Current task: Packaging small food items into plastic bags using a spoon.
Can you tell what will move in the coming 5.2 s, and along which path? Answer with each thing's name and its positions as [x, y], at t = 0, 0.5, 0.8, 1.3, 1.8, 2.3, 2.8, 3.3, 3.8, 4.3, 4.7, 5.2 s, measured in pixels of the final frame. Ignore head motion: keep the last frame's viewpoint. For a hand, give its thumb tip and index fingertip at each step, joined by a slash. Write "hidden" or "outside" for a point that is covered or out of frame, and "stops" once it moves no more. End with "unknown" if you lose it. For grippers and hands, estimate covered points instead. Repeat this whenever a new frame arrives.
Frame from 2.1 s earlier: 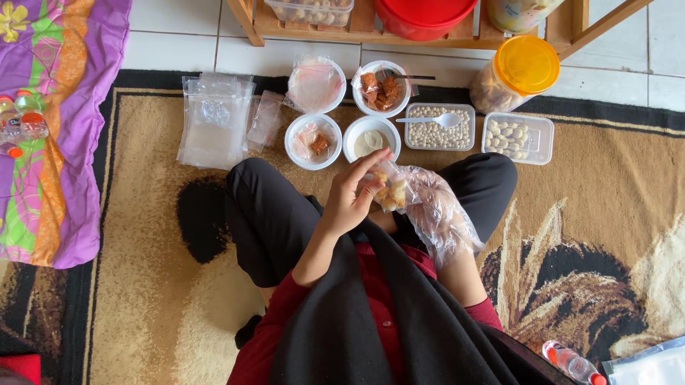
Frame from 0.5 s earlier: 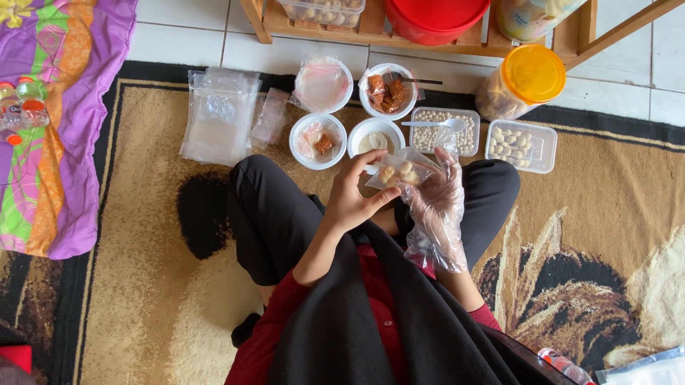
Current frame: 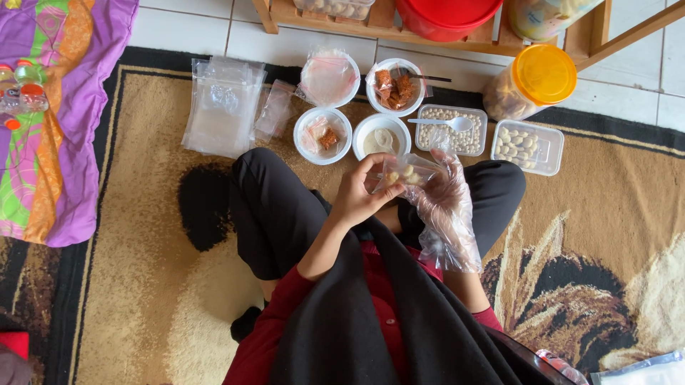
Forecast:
small plastic bag of tan snacks: [407, 174] [388, 177] [370, 181] [337, 131] [319, 136] [318, 127] stops
stack of small clear bags: [275, 110] [275, 110] [275, 110] [275, 110] [275, 110] [275, 110] [280, 98] [280, 107] [289, 103] [281, 93] [277, 94] [267, 80]
left hand: [404, 187]/[394, 159] [386, 181]/[379, 167] [370, 181]/[366, 168] [303, 138]/[296, 128] [288, 134]/[280, 124] [289, 103]/[272, 83] [279, 99]/[274, 95] [289, 119]/[284, 118] [297, 117]/[294, 117] [290, 104]/[286, 104] [292, 109]/[276, 96] [284, 111]/[254, 80]
right hand: [405, 189]/[432, 150] [380, 185]/[391, 169] [367, 182]/[372, 181] [349, 133]/[354, 132] [332, 138]/[329, 125] [367, 138]/[367, 124] [370, 135]/[367, 121] [349, 124]/[346, 111] [292, 72]/[285, 81] [294, 68]/[277, 71] [270, 78]/[261, 78] [267, 52]/[259, 53]

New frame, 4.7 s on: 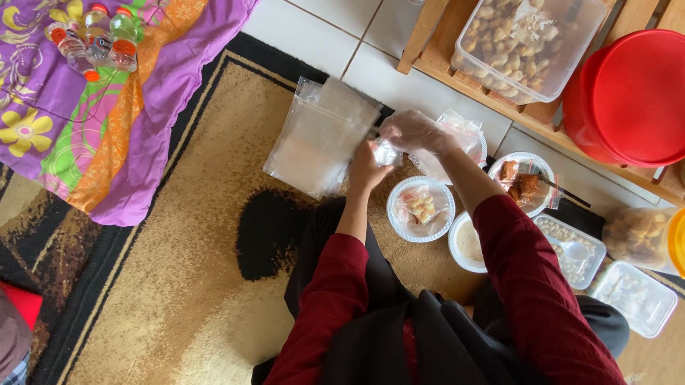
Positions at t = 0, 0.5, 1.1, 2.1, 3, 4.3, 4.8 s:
stack of small clear bags: [385, 152] [389, 145] [386, 158] [380, 161] [382, 168] stops
single small clear bag: hidden hidden hidden hidden hidden [435, 160] [476, 199]
left hand: [389, 165]/[377, 144] [386, 172]/[368, 129] [370, 149]/[374, 142] [379, 158]/[369, 151] [378, 158]/[373, 153] [367, 153]/[369, 142] [373, 161]/[382, 149]
right hand: [388, 137]/[377, 131] [405, 119]/[393, 115] [410, 129]/[398, 120] [405, 137]/[394, 127] [389, 148]/[388, 138] [458, 142]/[453, 145] [495, 192]/[486, 192]

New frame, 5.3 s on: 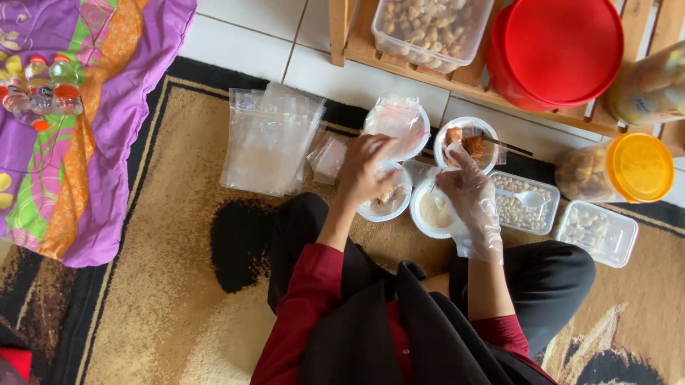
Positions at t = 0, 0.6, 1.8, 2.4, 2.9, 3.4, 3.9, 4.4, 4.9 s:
single small clear bag: [426, 176] [480, 234] [484, 236] [510, 255] [508, 263] [491, 249] [448, 217] [449, 210] [448, 210]
white plastic spoon: [520, 197] [520, 197] [542, 191] [578, 267] [587, 300] [577, 283] [590, 219] [574, 205] [571, 201]
left hand: [400, 168]/[398, 139] [486, 248]/[498, 217] [500, 248]/[498, 222] [521, 263]/[521, 238] [525, 274]/[524, 246] [504, 257]/[503, 232] [461, 220]/[455, 199] [458, 214]/[452, 194] [458, 215]/[453, 195]
right hand: [440, 179]/[449, 150] [514, 236]/[524, 209] [534, 197]/[540, 202] [568, 253]/[569, 264] [594, 287]/[576, 284] [625, 282]/[601, 273] [518, 237]/[525, 175] [508, 235]/[504, 174] [514, 237]/[504, 178]

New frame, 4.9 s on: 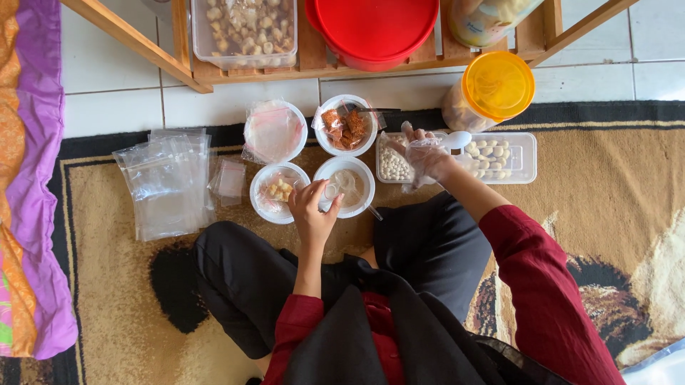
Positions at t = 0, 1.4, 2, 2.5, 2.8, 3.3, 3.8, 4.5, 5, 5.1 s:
single small clear bag: [330, 195] hidden hidden hidden hidden hidden hidden [388, 171] [395, 166] [395, 166]
white plastic spoon: [447, 142] [457, 132] [470, 96] [563, 103] [543, 138] [453, 163] [438, 151] [431, 152] [428, 156] [429, 157]
clear rectangular container lid: [412, 157] [415, 154] [415, 122] [496, 81] [498, 89] stops
left hand: [342, 195]/[328, 179] [398, 221]/[396, 206] [396, 220]/[393, 202] [396, 216]/[390, 202] [392, 217]/[388, 200] [388, 218]/[384, 199] [389, 214]/[385, 197] [394, 176]/[387, 161] [402, 173]/[392, 157] [403, 171]/[392, 157]
right hand: [416, 193]/[388, 142] [423, 176]/[384, 145] [428, 124]/[426, 122] [513, 120]/[508, 94] [479, 125]/[476, 105] [474, 150]/[468, 153] [456, 141]/[464, 142] [455, 143]/[461, 141] [448, 149]/[457, 142] [448, 150]/[457, 143]

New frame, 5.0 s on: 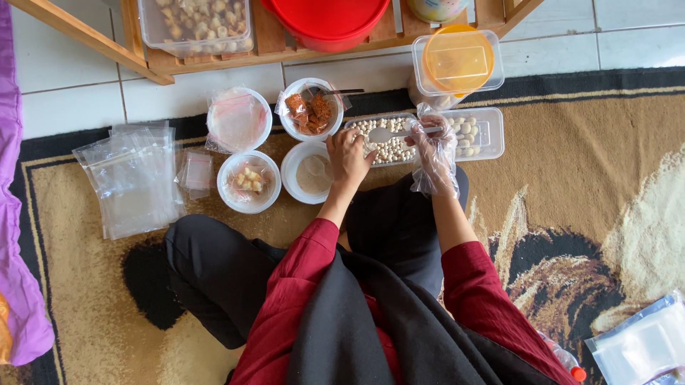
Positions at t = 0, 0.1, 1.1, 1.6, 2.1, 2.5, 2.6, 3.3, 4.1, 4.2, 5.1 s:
right hand: [412, 125]/[422, 118] [412, 126]/[422, 119] [423, 119]/[436, 109] [414, 123]/[423, 122] [423, 119]/[423, 121] [426, 118]/[426, 119] [427, 118]/[427, 120] [423, 117]/[422, 119] [417, 122]/[419, 121] [425, 118]/[423, 120] [413, 125]/[416, 124]

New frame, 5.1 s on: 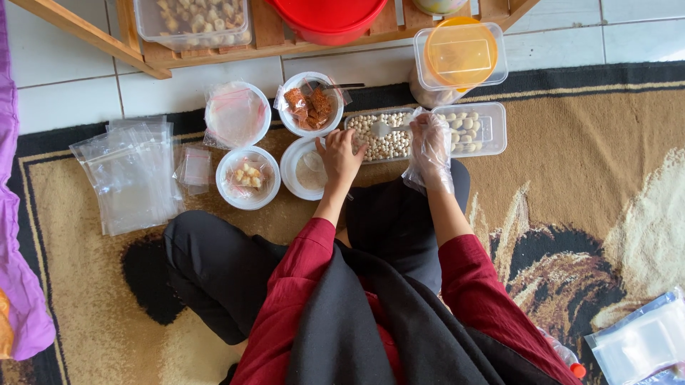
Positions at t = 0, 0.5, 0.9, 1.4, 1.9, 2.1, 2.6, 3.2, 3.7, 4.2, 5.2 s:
right hand: [413, 119]/[416, 118] [428, 115]/[424, 116] [426, 114]/[424, 116] [416, 117]/[416, 117] [415, 120]/[414, 121] [412, 118]/[413, 122] [423, 115]/[422, 119] stops

